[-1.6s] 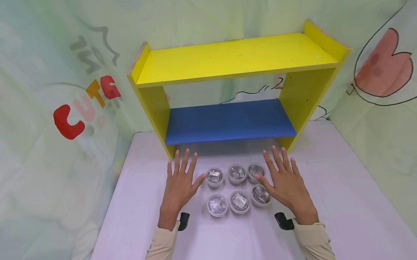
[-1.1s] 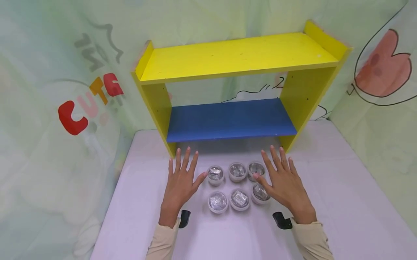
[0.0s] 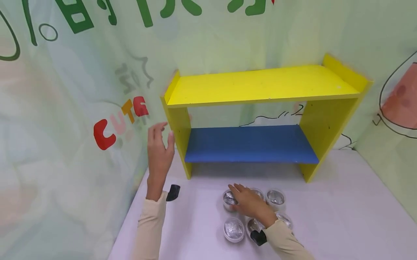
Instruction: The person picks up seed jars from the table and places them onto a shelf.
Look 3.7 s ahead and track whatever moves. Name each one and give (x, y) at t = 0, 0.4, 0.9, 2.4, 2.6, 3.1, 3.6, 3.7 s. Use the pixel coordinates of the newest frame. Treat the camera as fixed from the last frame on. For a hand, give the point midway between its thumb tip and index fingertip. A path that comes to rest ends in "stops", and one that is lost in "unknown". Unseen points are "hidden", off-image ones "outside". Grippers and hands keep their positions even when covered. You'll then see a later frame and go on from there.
clear plastic seed jar with orange label: (229, 201) (229, 201) (228, 200) (219, 146) (214, 125) (201, 88) (197, 88) (197, 87)
left hand: (183, 129) (182, 92) stops
right hand: (240, 196) (238, 199) (238, 198) (225, 141) (223, 120) (211, 84) (206, 84) (207, 83)

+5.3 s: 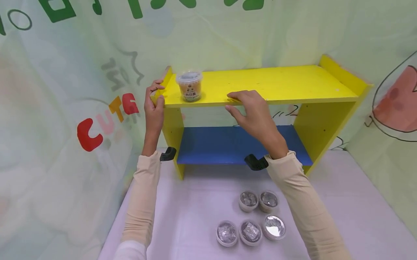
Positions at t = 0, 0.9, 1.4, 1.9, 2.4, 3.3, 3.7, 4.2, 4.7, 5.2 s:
clear plastic seed jar with orange label: (248, 201) (248, 201) (248, 201) (248, 201) (249, 201) (249, 201) (248, 201) (247, 200) (248, 188) (252, 179)

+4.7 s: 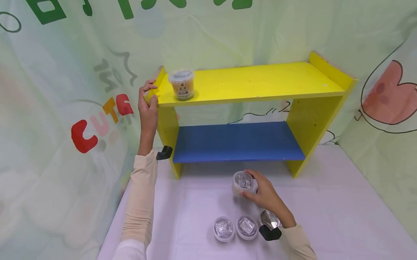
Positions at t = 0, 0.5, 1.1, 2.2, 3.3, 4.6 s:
clear plastic seed jar with orange label: (243, 184) (246, 175) (248, 170) (257, 155) (261, 111) (246, 82)
right hand: (252, 181) (255, 172) (260, 166) (268, 148) (269, 108) (258, 80)

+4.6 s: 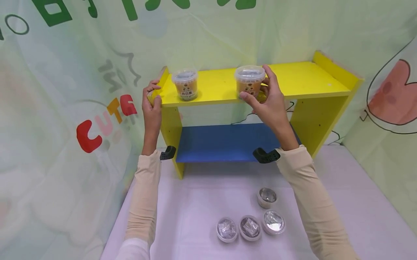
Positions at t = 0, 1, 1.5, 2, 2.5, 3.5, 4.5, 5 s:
right hand: (262, 80) (259, 85) (260, 86) (263, 89) (269, 95) (279, 126) (270, 182) (272, 188)

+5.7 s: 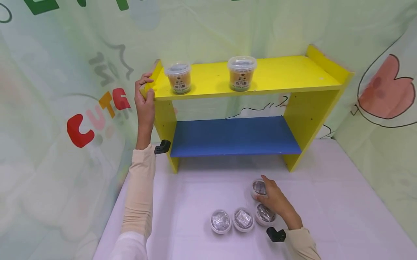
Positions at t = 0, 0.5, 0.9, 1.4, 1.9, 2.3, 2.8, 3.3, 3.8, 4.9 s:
clear plastic seed jar with orange label: (259, 189) (259, 189) (259, 188) (263, 188) (261, 188) (257, 188) (258, 184) (259, 177) (261, 170) (265, 159)
right hand: (268, 186) (268, 186) (268, 186) (269, 186) (269, 186) (265, 185) (264, 178) (266, 171) (267, 165) (274, 155)

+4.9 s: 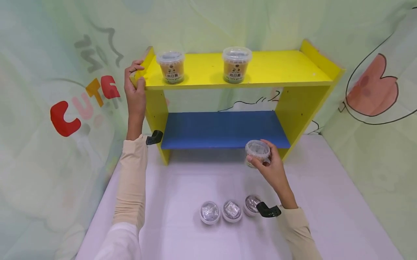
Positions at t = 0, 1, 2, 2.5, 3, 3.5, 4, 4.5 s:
clear plastic seed jar with orange label: (257, 153) (266, 132) (301, 65) stops
right hand: (265, 149) (273, 127) (312, 60) (305, 64) (307, 64) (307, 66) (308, 71) (309, 74)

